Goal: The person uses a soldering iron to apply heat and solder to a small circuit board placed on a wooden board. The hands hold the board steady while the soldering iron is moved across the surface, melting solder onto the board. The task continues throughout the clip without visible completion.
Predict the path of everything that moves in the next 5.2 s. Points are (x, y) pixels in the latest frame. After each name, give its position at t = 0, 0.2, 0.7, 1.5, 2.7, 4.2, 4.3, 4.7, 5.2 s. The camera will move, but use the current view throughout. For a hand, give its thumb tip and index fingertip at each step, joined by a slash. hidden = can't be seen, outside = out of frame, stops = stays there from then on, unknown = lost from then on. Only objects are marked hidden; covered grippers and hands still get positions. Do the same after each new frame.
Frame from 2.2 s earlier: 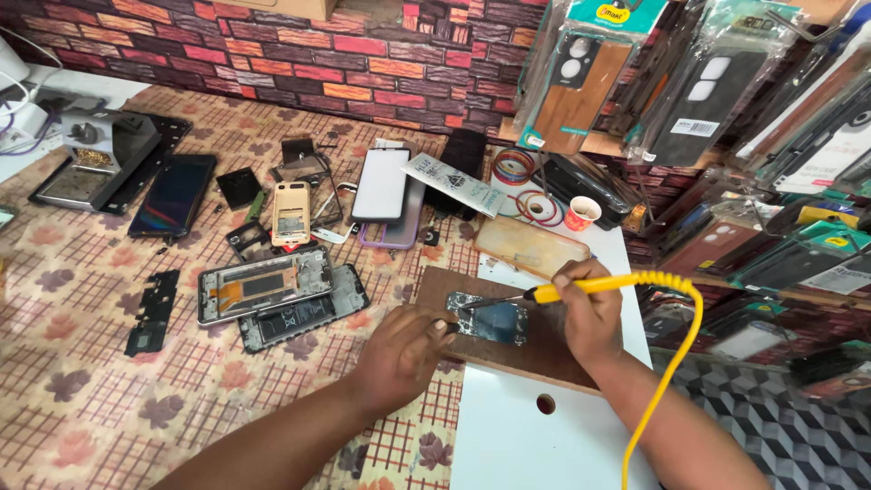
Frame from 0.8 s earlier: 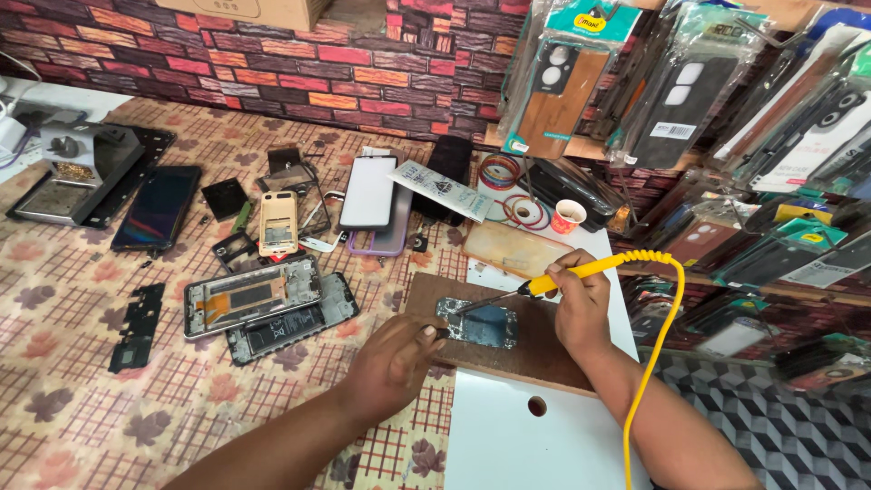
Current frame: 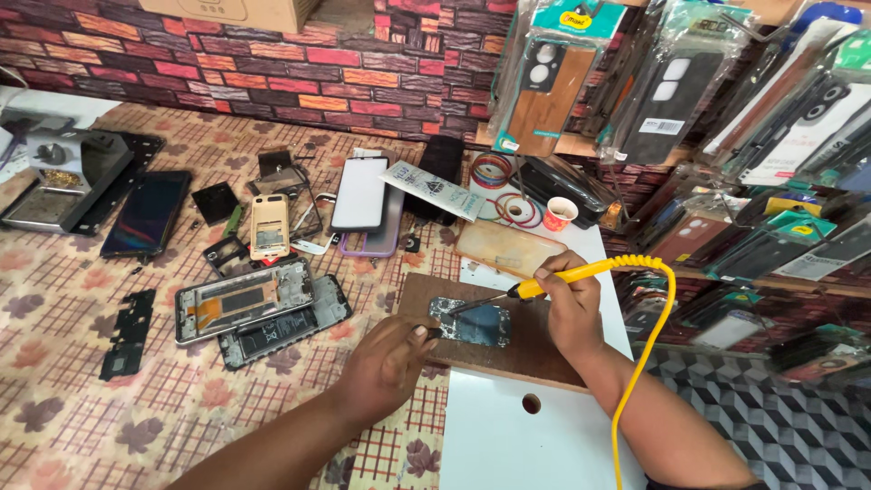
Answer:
yellow soldering iron: (532, 287) (541, 284) (539, 283) (542, 281) (544, 283) (541, 284) (541, 285) (535, 304) (547, 279)
right hand: (547, 277)/(541, 279) (555, 270)/(553, 271) (552, 269)/(551, 271) (558, 271)/(556, 270) (559, 271)/(557, 271) (556, 274)/(554, 273) (556, 273)/(554, 274) (542, 295)/(546, 300) (563, 265)/(561, 266)

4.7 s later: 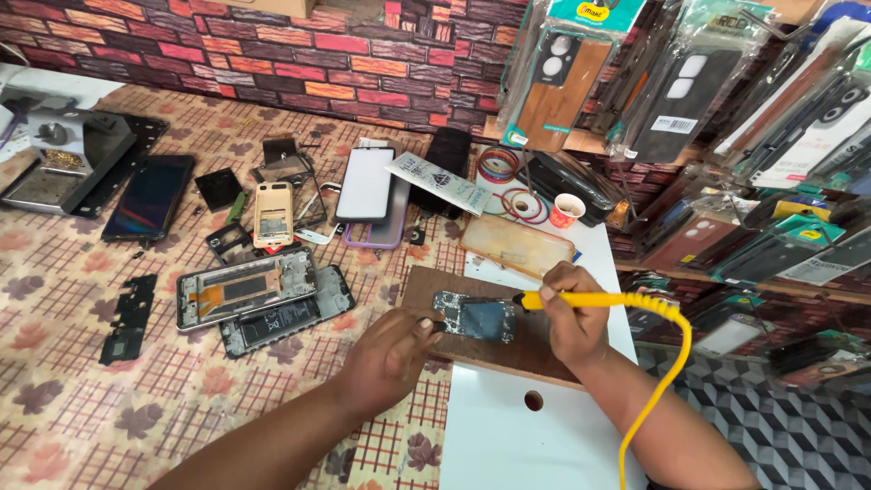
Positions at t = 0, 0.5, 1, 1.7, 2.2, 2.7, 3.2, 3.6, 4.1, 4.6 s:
yellow soldering iron: (540, 299) (553, 274) (547, 270) (546, 267) (546, 264) (544, 265) (538, 284) (545, 267) stops
right hand: (548, 291)/(552, 296) (569, 261)/(566, 262) (562, 256)/(560, 259) (560, 250)/(558, 256) (561, 247)/(559, 254) (558, 249)/(555, 257) (547, 272)/(551, 278) (559, 252)/(558, 257) stops

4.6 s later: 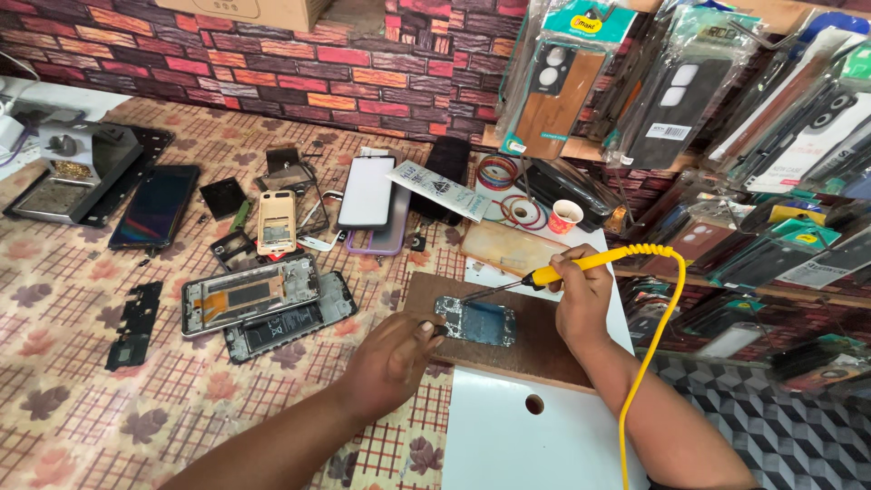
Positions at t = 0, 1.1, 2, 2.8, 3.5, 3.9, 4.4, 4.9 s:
right hand: (559, 260)/(560, 265) (572, 263)/(572, 270) (564, 269)/(565, 276) (569, 265)/(569, 268) (567, 263)/(566, 269) (560, 272)/(563, 277) stops

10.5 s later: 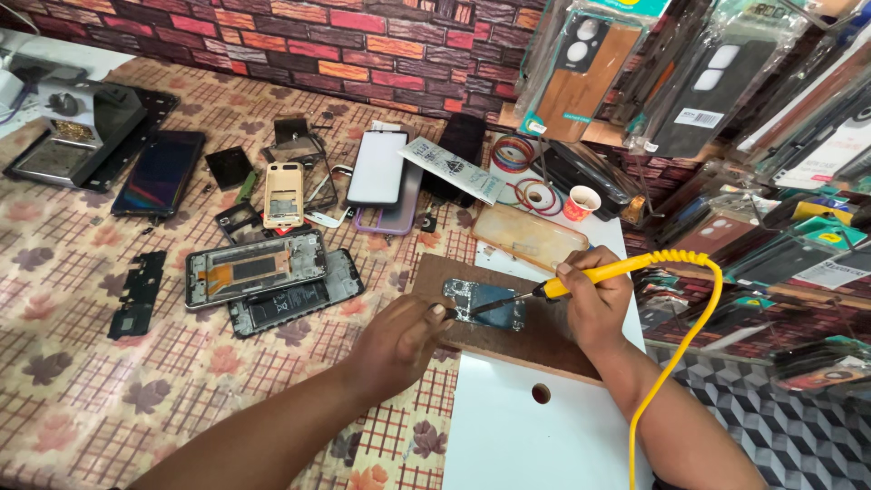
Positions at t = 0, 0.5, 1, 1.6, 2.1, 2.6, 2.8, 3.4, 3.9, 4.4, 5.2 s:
left hand: (442, 328)/(446, 318) (444, 328)/(443, 315) (451, 326)/(444, 312) (451, 327)/(444, 313) (445, 322)/(433, 315) (446, 321)/(436, 308) stops

